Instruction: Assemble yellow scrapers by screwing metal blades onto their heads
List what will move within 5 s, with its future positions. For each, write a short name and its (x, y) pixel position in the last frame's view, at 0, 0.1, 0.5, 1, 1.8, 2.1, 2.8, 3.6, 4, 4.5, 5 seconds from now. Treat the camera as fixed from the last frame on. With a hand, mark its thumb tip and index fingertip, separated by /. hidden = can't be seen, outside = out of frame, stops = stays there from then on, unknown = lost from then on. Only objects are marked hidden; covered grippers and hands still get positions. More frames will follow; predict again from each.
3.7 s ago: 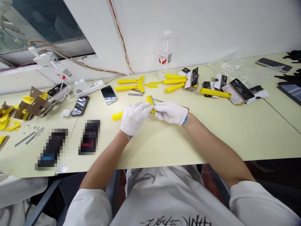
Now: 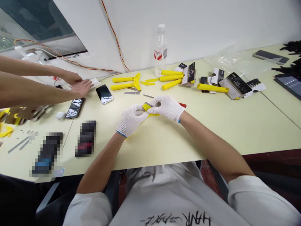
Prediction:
yellow scraper: (145, 110) (145, 111) (143, 114) (142, 103) (141, 87) (140, 87) (131, 94) stops
red-handled screwdriver: (180, 104) (180, 104) (180, 104) (174, 92) (170, 102) (169, 102) (160, 108) stops
right hand: (146, 112)/(151, 110) (145, 112)/(152, 110) (149, 105)/(152, 102) (174, 97)/(177, 101) (170, 105)/(174, 110) (169, 107)/(177, 110) (158, 112)/(167, 116) (159, 112)/(165, 119) (160, 109)/(164, 118) stops

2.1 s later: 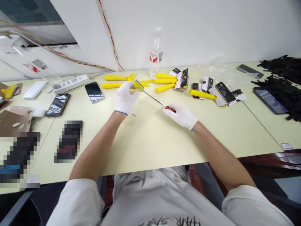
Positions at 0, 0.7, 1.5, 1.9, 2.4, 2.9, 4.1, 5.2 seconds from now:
yellow scraper: (135, 89) (124, 95) stops
red-handled screwdriver: (163, 105) (153, 111) (153, 113) (154, 115) (153, 112) stops
left hand: (135, 91)/(135, 88) (123, 98)/(124, 94) (123, 98)/(124, 96) stops
right hand: (163, 110)/(170, 114) (151, 115)/(160, 119) (152, 115)/(157, 123) (154, 112)/(156, 122) (153, 114)/(159, 121) (154, 112)/(157, 120) (154, 116)/(160, 119) (155, 114)/(161, 116)

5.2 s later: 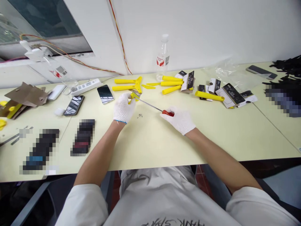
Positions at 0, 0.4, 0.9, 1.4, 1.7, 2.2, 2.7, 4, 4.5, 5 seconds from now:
red-handled screwdriver: (161, 111) (160, 113) (160, 112) (158, 112) (161, 110) (161, 110) (162, 111) (161, 114) (161, 113) (178, 95)
left hand: (132, 100)/(132, 98) (131, 100)/(132, 98) (131, 100)/(131, 98) (132, 100)/(131, 98) (132, 100)/(131, 98) (131, 100)/(132, 98) (132, 100)/(132, 98) (133, 100)/(134, 99) (133, 100)/(133, 99) (133, 93)/(133, 90)
right hand: (161, 114)/(167, 116) (158, 118)/(164, 119) (160, 116)/(165, 120) (159, 117)/(161, 116) (161, 113)/(163, 118) (161, 114)/(164, 118) (161, 114)/(164, 117) (159, 113)/(164, 122) (159, 112)/(164, 121) (178, 98)/(181, 107)

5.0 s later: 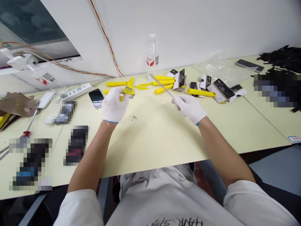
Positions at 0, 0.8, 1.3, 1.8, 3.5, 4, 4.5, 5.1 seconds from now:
yellow scraper: (124, 94) (125, 98) hidden hidden (180, 94) (194, 81) (194, 83) (193, 85)
red-handled screwdriver: (170, 95) (183, 104) stops
black and white cardboard sleeve: (194, 87) (194, 87) (197, 86) (198, 57) (176, 71) (208, 60) (199, 72) (199, 72)
yellow scraper: (108, 92) (108, 92) (108, 92) (108, 92) (108, 92) (123, 89) (115, 73) (104, 80)
left hand: (125, 96)/(125, 93) (130, 83)/(128, 75) unknown
right hand: (171, 97)/(174, 106) (200, 89)/(199, 92) (189, 75)/(196, 82) (207, 55)/(209, 54) (191, 67)/(200, 69) (218, 63)/(224, 61) (184, 74)/(183, 71) (120, 98)/(125, 96)

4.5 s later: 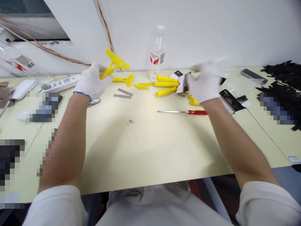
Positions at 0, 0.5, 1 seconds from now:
yellow scraper: (111, 68) (96, 75) (115, 87)
metal blade strip: (122, 96) (122, 96) (140, 90)
left hand: (110, 79)/(105, 73) (99, 79)/(93, 92) (111, 94)/(108, 98)
right hand: (190, 78)/(189, 74) (115, 97)/(122, 96) (134, 95)/(140, 96)

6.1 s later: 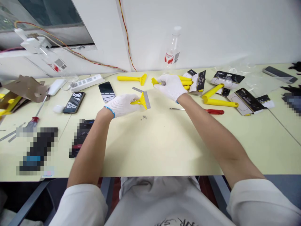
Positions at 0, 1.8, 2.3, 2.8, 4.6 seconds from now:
yellow scraper: (137, 102) (146, 109) (145, 108) (147, 109) (149, 109)
metal blade strip: (147, 100) (156, 106) (156, 107) (159, 109) (160, 109)
yellow plastic clamp plate: (155, 82) (153, 107) stops
left hand: (141, 106)/(137, 105) (146, 113)/(145, 110) (145, 113)/(145, 110) (145, 113)/(147, 110) (149, 110)/(150, 105)
right hand: (153, 86)/(156, 88) (152, 107)/(154, 101) (149, 109)/(152, 102) (146, 108)/(155, 103) (153, 102)/(158, 106)

